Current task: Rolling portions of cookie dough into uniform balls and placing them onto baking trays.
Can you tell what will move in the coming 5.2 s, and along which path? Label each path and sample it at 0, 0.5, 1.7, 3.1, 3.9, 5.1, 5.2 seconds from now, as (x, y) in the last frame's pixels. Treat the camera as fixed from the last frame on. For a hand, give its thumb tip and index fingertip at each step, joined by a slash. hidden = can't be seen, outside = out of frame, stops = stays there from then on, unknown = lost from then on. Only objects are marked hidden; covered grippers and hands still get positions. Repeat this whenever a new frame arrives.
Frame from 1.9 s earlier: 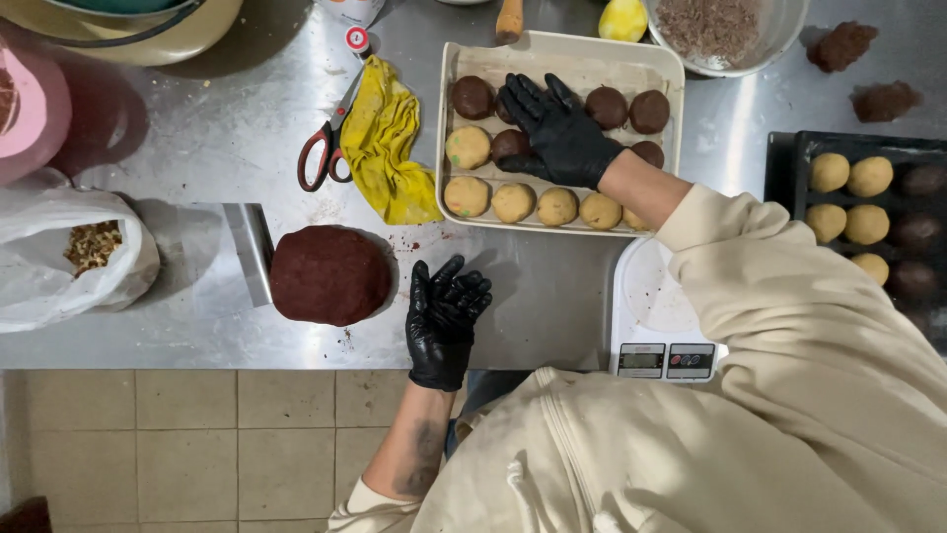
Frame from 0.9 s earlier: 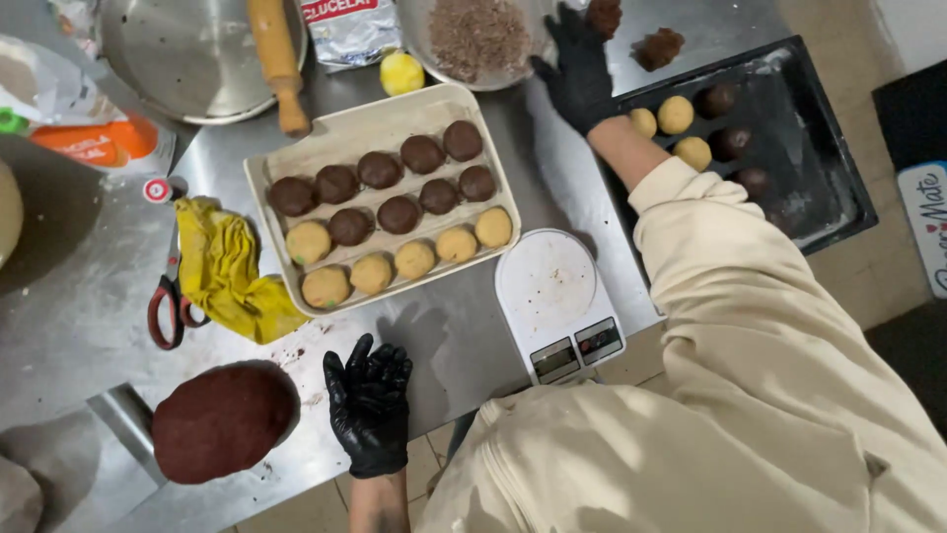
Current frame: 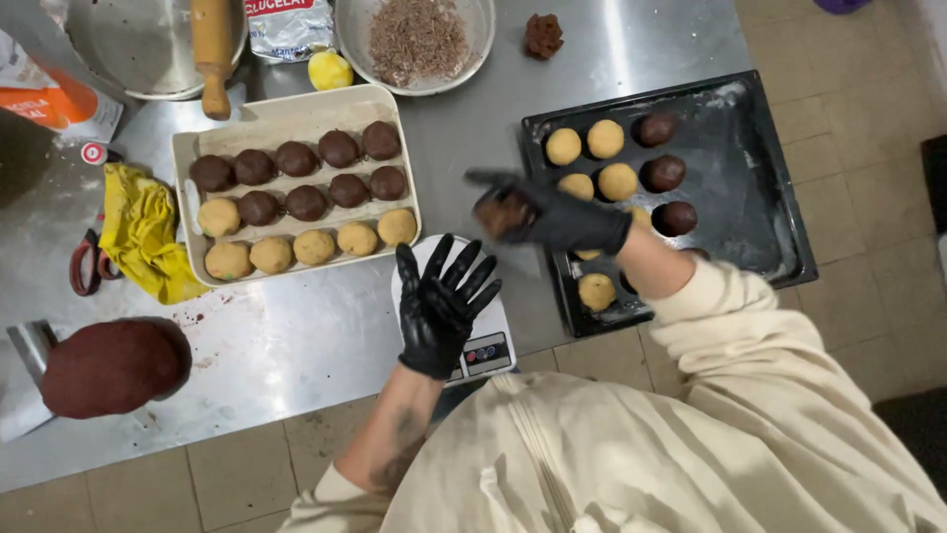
left hand: (402, 257)/(450, 237) (445, 302)/(444, 255) (411, 290)/(444, 248) (457, 294)/(495, 258) (467, 311)/(474, 271) (460, 301)/(481, 264) (473, 307)/(490, 275)
right hand: (504, 237)/(474, 174) (439, 333)/(414, 284) (442, 355)/(416, 320) (519, 298)/(512, 255) (470, 349)/(436, 306) (485, 349)/(452, 315) (478, 361)/(445, 326)

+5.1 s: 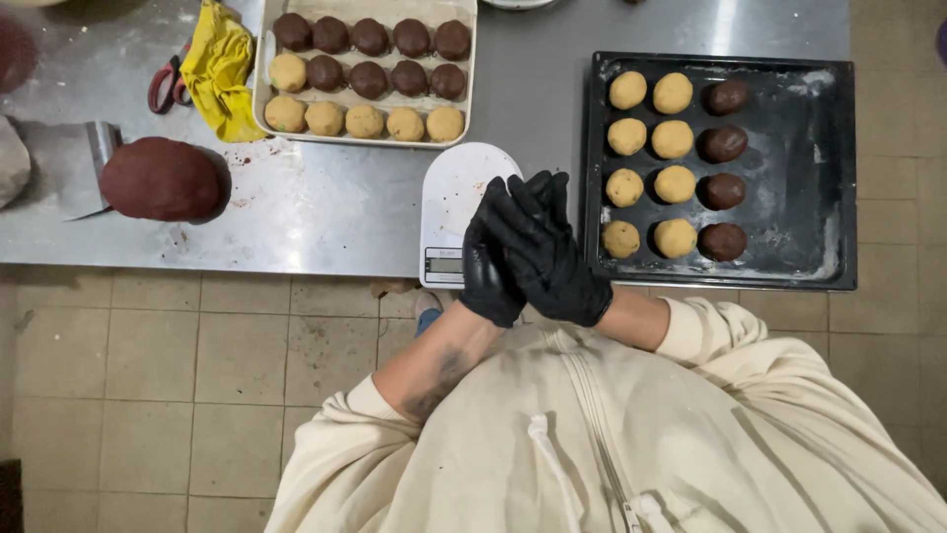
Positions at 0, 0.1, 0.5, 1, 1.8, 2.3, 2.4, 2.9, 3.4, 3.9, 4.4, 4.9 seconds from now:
chocolate dough portion: hidden hidden hidden hidden (522, 266) (520, 284) (519, 283) (512, 277) (504, 270) (504, 215) outside outside
left hand: (496, 207)/(526, 180) (507, 222)/(531, 197) (497, 202)/(533, 177) (484, 193)/(533, 173) (477, 183)/(542, 151) (487, 186)/(568, 168) (487, 189)/(568, 171) (507, 200)/(565, 176) (455, 182)/(545, 162) (382, 206)/(442, 178) (291, 224)/(311, 200) (345, 168)/(355, 156)
right hand: (510, 250)/(486, 208) (500, 257)/(477, 212) (504, 253)/(483, 205) (506, 266)/(482, 225) (524, 261)/(496, 213) (496, 265)/(459, 218) (492, 269)/(453, 219) (497, 243)/(474, 167) (506, 298)/(494, 229) (493, 228)/(487, 206) outside outside

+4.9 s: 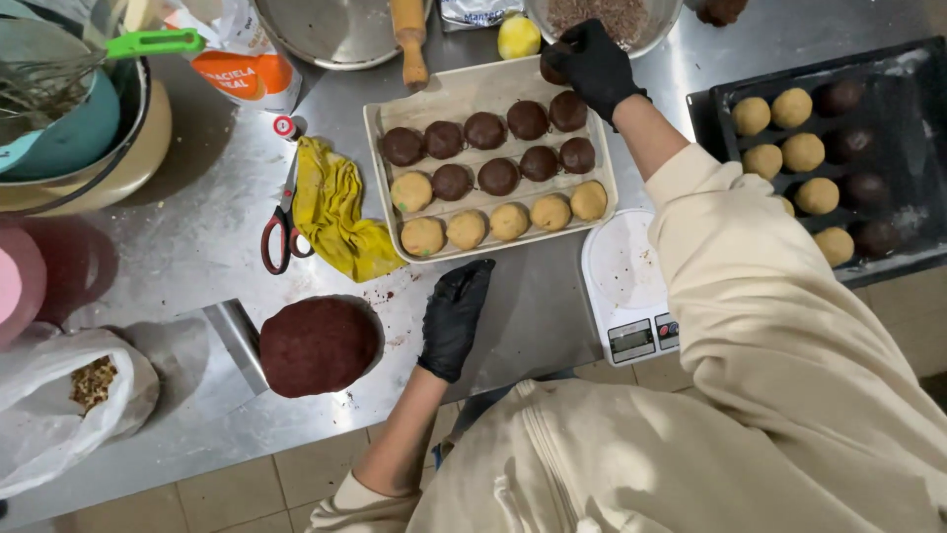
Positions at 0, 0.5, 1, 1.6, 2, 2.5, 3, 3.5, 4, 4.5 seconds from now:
chocolate dough portion: (555, 67) (645, 132) (647, 135) stops
chocolate dough ball: (451, 182) (451, 182) (451, 182) (451, 182) (451, 182) (451, 182) (451, 182) (451, 182) (451, 182) (462, 205)
chocolate dough ball: (499, 176) (499, 176) (499, 176) (499, 176) (499, 176) (499, 176) (499, 176) (500, 198) (498, 202) hidden
chocolate dough ball: (539, 163) (539, 163) (539, 163) (539, 163) (539, 163) (541, 185) stops
chocolate dough ball: (577, 155) (577, 155) (586, 161) (581, 174) stops
left hand: (483, 283)/(486, 267) (494, 266)/(485, 257) (490, 258)/(486, 255) (494, 272)/(485, 267) (498, 279)/(493, 271) (481, 312)/(480, 306) (468, 319)/(464, 315) (459, 325)/(453, 323) (447, 328)/(442, 328) (444, 329)/(439, 327)
right hand: (552, 59)/(574, 40) (644, 105)/(644, 104) (593, 170)/(598, 140) (572, 197)/(580, 156) (572, 204)/(584, 170) (539, 212)/(541, 171) (539, 216)/(548, 183) (497, 216)/(511, 188) (481, 224)/(489, 184) (466, 222)/(473, 186)

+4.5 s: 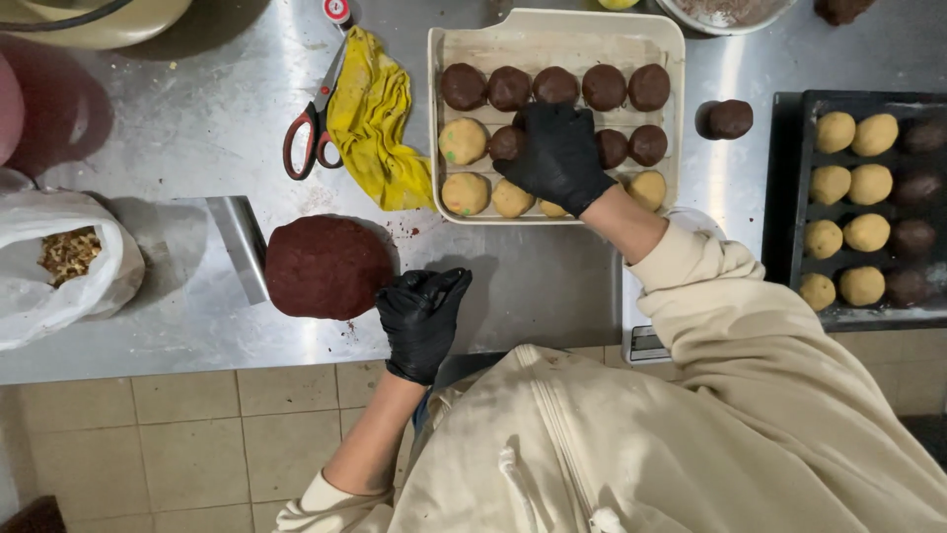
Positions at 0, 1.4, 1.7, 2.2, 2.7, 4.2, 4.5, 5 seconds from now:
right hand: (501, 164)/(518, 124) (483, 146)/(468, 120) (488, 155)/(467, 114) (466, 151)/(466, 118) (465, 99)/(474, 66) (518, 113)/(520, 67) (522, 112)/(520, 59) (555, 122)/(551, 67)

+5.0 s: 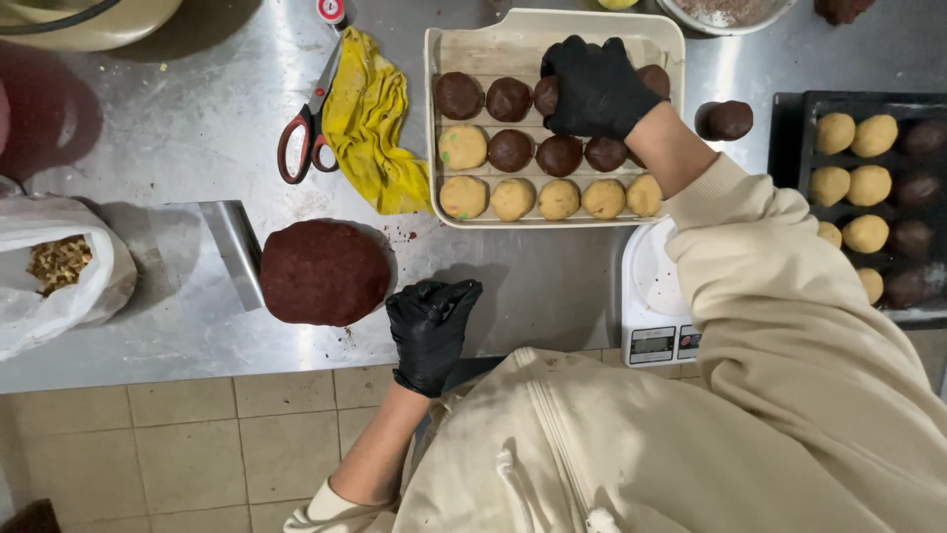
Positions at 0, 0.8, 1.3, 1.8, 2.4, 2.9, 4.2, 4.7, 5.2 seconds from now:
chocolate dough portion: (728, 120) (728, 120) (728, 120) hidden hidden (713, 120) (659, 42) (709, 60) (709, 60)
chocolate dough portion: (843, 9) (843, 9) (843, 9) hidden hidden hidden hidden (914, 0) outside
chocolate dough ball: (654, 81) hidden hidden (632, 95) (635, 98) (659, 94) stops
left hand: (475, 289)/(470, 288) (480, 287)/(477, 288) (486, 287)/(484, 288) (488, 286)/(487, 284) (488, 287)/(484, 287) (498, 287)/(499, 285) (477, 290)/(470, 283) (543, 311)/(545, 302) (599, 286)/(606, 270)
right hand: (554, 125)/(549, 71) (592, 125)/(583, 68) (585, 136)/(584, 86) (629, 124)/(619, 74) (636, 126)/(641, 61) (696, 137)/(705, 111) (644, 67)/(679, 38) (826, 14)/outside (769, 92)/(794, 40)

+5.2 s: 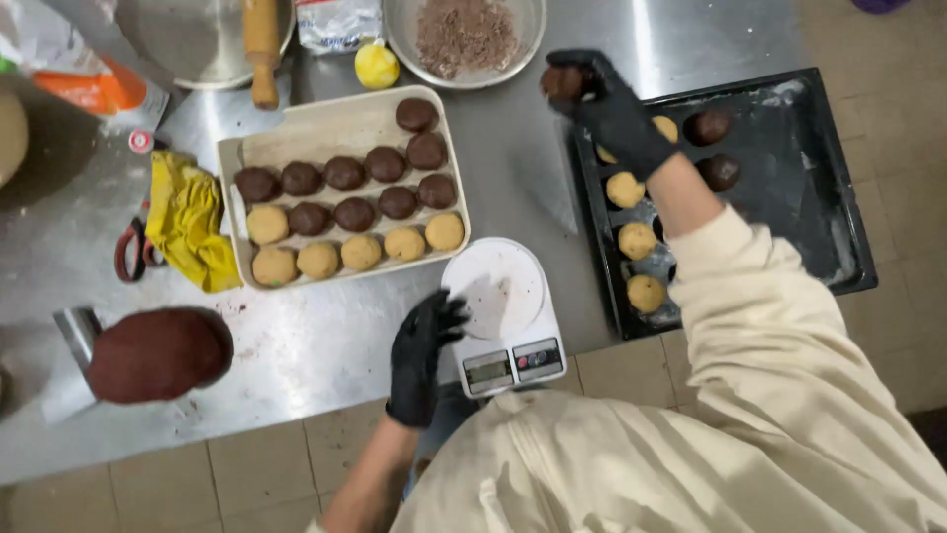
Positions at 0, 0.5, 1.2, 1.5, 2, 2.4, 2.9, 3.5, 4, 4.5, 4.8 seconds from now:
left hand: (426, 312)/(447, 296) (489, 280)/(514, 251) (476, 276)/(504, 237) (476, 287)/(490, 254) (484, 288)/(511, 250) (472, 279)/(504, 258) (504, 265)/(463, 261) (485, 305)/(516, 271) (483, 310)/(506, 273) (489, 294)/(516, 261) (477, 285)/(509, 253)
right hand: (555, 109)/(552, 62) (494, 308)/(501, 243) (474, 325)/(455, 286) (489, 295)/(470, 246) (484, 304)/(468, 251) (488, 312)/(477, 251) (474, 349)/(450, 294) (472, 344)/(458, 281) (469, 350)/(451, 287) (480, 322)/(468, 260) (480, 351)/(466, 303)

